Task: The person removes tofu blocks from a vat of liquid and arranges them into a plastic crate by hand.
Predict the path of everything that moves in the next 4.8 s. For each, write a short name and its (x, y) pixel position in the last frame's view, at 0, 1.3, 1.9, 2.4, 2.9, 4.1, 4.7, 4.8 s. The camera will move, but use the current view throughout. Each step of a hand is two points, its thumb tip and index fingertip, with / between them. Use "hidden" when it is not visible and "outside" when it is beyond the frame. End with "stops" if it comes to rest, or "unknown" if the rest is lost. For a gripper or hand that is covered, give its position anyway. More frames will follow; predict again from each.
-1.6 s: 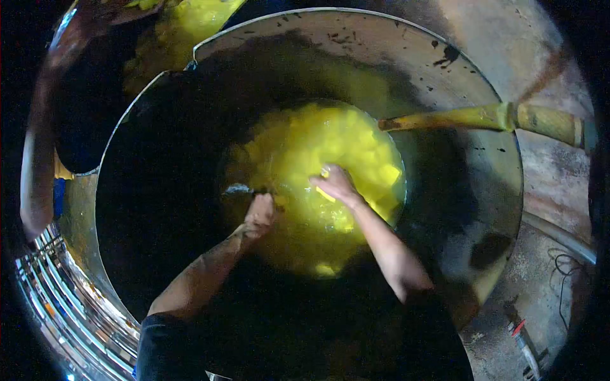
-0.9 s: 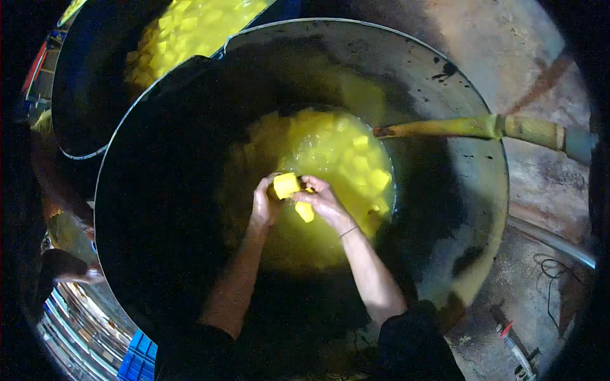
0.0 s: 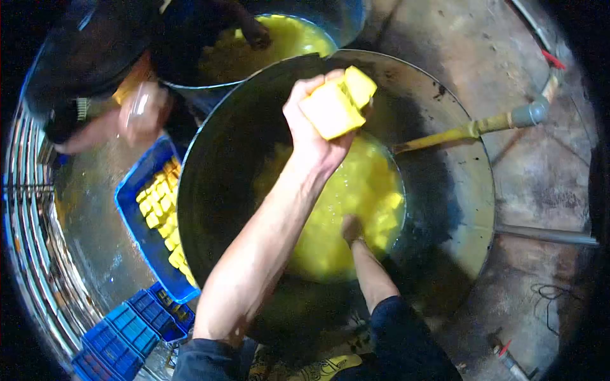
stack of yellow tofu blocks: (337, 103) (152, 250) hidden hidden hidden hidden hidden hidden
stack of yellow tofu blocks: hidden hidden hidden hidden hidden (334, 175) (350, 181) (354, 170)
left hand: (311, 81)/(337, 76) (140, 245)/(156, 237) (181, 254)/(166, 245) (349, 206)/(355, 192) (314, 220)/(312, 212) (318, 171)/(325, 166) (339, 165)/(349, 164) (342, 153)/(354, 152)
right hand: (342, 220)/(346, 216) (138, 253)/(146, 247) (149, 243)/(158, 227) (351, 238)/(353, 226) (350, 234)/(352, 233) (337, 179)/(340, 170) (361, 167)/(360, 161) (369, 184)/(372, 182)

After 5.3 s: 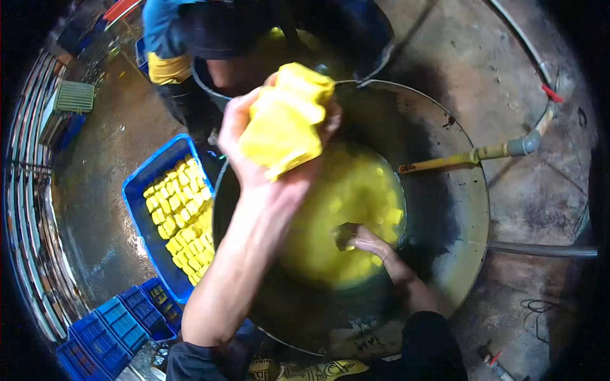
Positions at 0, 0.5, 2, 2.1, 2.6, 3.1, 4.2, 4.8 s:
stack of yellow tofu blocks: (285, 119) (163, 259) hidden hidden hidden hidden hidden hidden
stack of yellow tofu blocks: hidden hidden hidden hidden (371, 234) hidden (361, 176) (184, 151)
left hand: (249, 93)/(281, 78) (162, 239)/(173, 222) (364, 227)/(368, 219) (356, 233)/(361, 225) (351, 219)/(355, 211) (340, 168)/(337, 163) (347, 166)/(359, 162) (150, 143)/(177, 108)
right hand: (342, 242)/(335, 232) (157, 292)/(146, 260) (370, 249)/(375, 241) (370, 247)/(375, 241) (372, 234)/(370, 227) (358, 156)/(359, 157) (367, 194)/(369, 195) (311, 248)/(307, 225)

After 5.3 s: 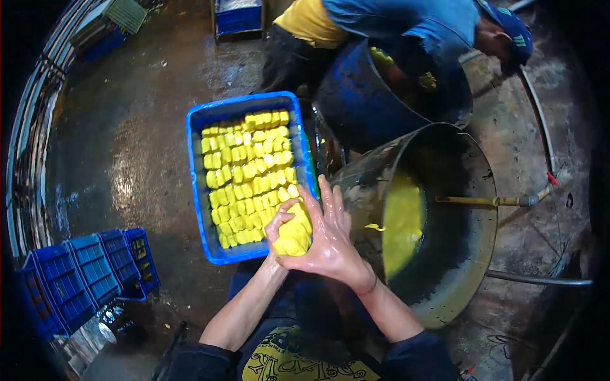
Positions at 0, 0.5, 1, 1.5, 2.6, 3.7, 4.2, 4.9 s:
stack of yellow tofu blocks: (294, 231) (277, 228) hidden hidden hidden hidden hidden hidden
stack of yellow tofu blocks: hidden hidden hidden hidden (387, 190) (427, 187) (485, 138) (299, 212)
left hand: (284, 212)/(297, 198) (264, 213)/(267, 225) (476, 180)/(480, 168) (367, 258)/(364, 256) (385, 192)/(388, 184) (424, 178)/(430, 178) (483, 125)/(486, 124) (286, 210)/(299, 193)
right hand: (288, 250)/(308, 193) (266, 229)/(285, 218) (450, 244)/(457, 224) (377, 255)/(380, 256) (396, 203)/(396, 202) (399, 223)/(400, 220) (376, 230)/(381, 219) (310, 267)/(317, 227)

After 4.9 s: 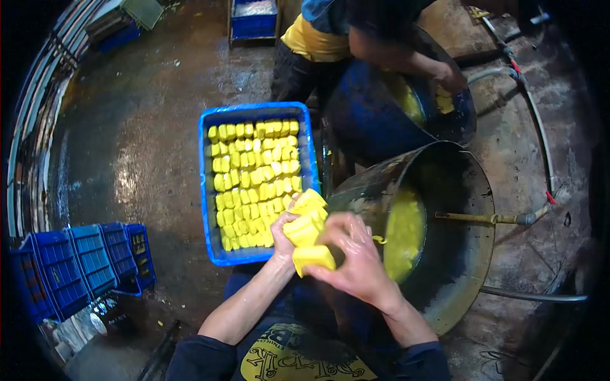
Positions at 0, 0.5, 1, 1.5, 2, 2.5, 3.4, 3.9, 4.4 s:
stack of yellow tofu blocks: (306, 219) (229, 229) hidden hidden hidden hidden hidden hidden hidden
stack of yellow tofu blocks: hidden hidden hidden hidden (393, 243) (399, 232) (409, 208) (476, 165) (356, 192)
left hand: (293, 217)/(307, 201) (204, 202)/(230, 206) (281, 187)/(276, 181) (379, 251)/(379, 246) (362, 252)/(359, 247) (369, 202)/(370, 198) (407, 197)/(413, 197) (475, 148)/(480, 148) (342, 179)/(355, 170)
right hand: (315, 271)/(324, 233) (231, 229)/(244, 230) (295, 251)/(295, 230) (385, 255)/(386, 246) (392, 244)/(391, 239) (387, 219)/(388, 219) (417, 209)/(409, 210) (357, 237)/(361, 231) (392, 252)/(394, 229)

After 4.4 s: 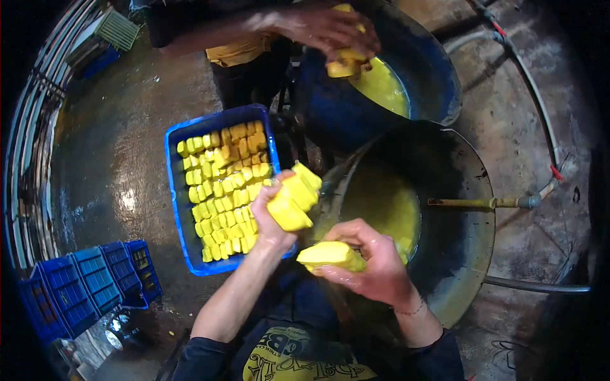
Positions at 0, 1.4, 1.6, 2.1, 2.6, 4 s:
left hand: (273, 186)/(293, 172) (431, 197)/(437, 189) (403, 240)/(409, 235) (345, 252)/(343, 247) (392, 221)/(391, 219) (387, 195)/(391, 197)
right hand: (324, 269)/(327, 241) (404, 262)/(412, 240) (393, 260)/(397, 254) (374, 268)/(374, 264) (395, 200)/(399, 200) (408, 200)/(405, 199)

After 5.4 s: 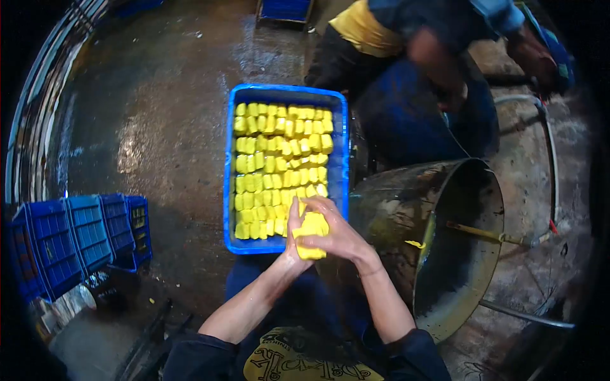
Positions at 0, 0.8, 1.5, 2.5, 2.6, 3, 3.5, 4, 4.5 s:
stack of yellow tofu blocks: (311, 235) (295, 221) hidden hidden hidden hidden hidden hidden hidden
stack of yellow tofu blocks: hidden hidden hidden (416, 227) (415, 231) (428, 223) (505, 190) (408, 192) (316, 218)
left hand: (293, 200)/(319, 198) (287, 184)/(272, 181) (372, 235)/(375, 230) (410, 214)/(409, 217) (409, 213)/(409, 217) (423, 211)/(427, 214) (506, 176)/(509, 174) (399, 179)/(409, 168) (293, 190)/(318, 198)
right hand: (301, 243)/(308, 204) (327, 231)/(322, 211) (371, 265)/(372, 260) (423, 231)/(421, 228) (422, 231)/(422, 229) (440, 219)/(434, 216) (380, 240)/(377, 233) (447, 268)/(450, 241) (316, 221)/(308, 207)

